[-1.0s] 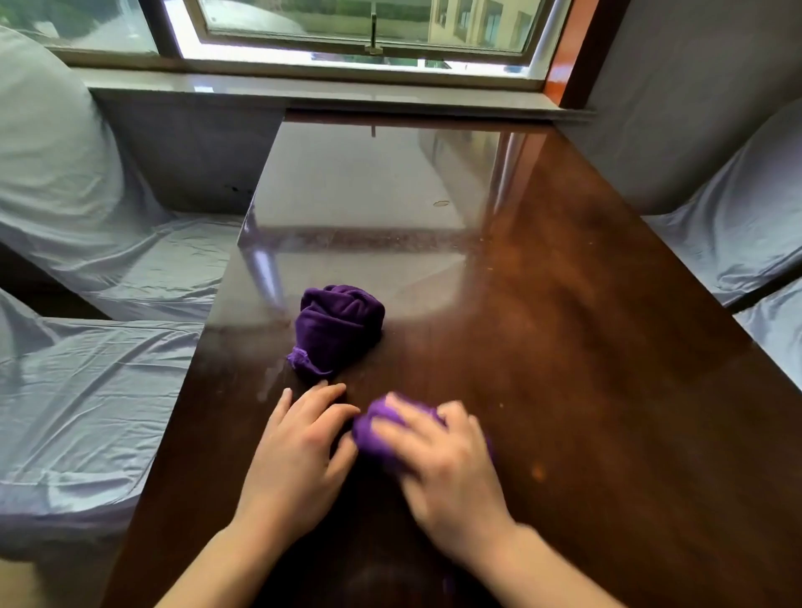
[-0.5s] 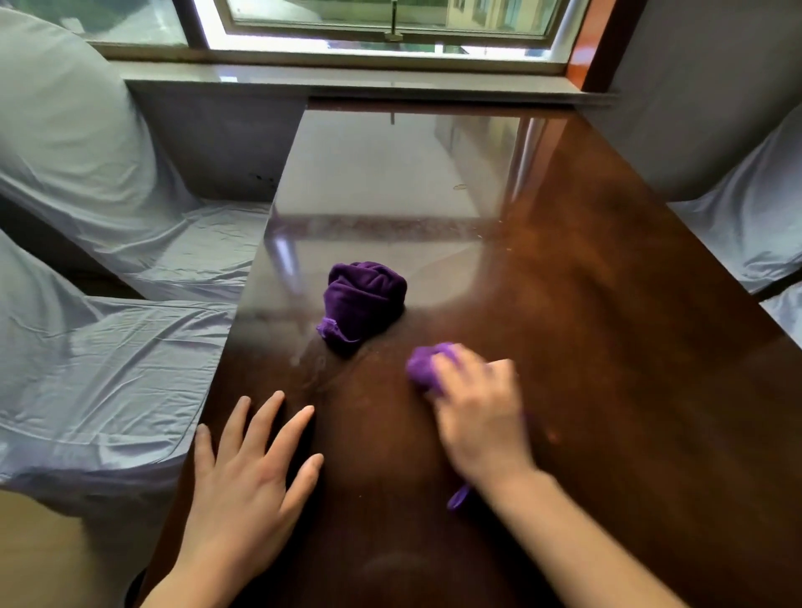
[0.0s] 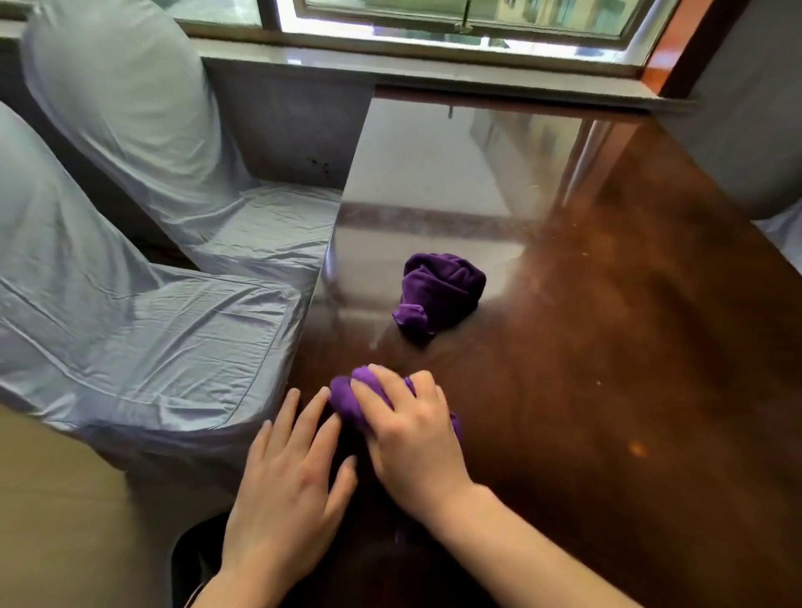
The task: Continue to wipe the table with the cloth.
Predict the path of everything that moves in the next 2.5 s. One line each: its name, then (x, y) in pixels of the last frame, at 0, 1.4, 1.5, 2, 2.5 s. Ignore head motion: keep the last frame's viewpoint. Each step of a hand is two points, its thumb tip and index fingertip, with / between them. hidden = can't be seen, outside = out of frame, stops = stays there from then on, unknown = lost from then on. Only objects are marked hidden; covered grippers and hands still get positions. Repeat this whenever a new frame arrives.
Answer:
bright purple wiping cloth: (373, 399) outside (753, 420) (542, 466) (412, 359)
left hand: (352, 462)/(342, 416) (527, 464)/(501, 405) (525, 466)/(501, 406) (515, 450)/(496, 405) (386, 413)/(367, 382)
right hand: (373, 409)/(367, 377) (789, 456)/outside (721, 434)/(745, 410) (541, 496)/(541, 455) (405, 374)/(406, 338)

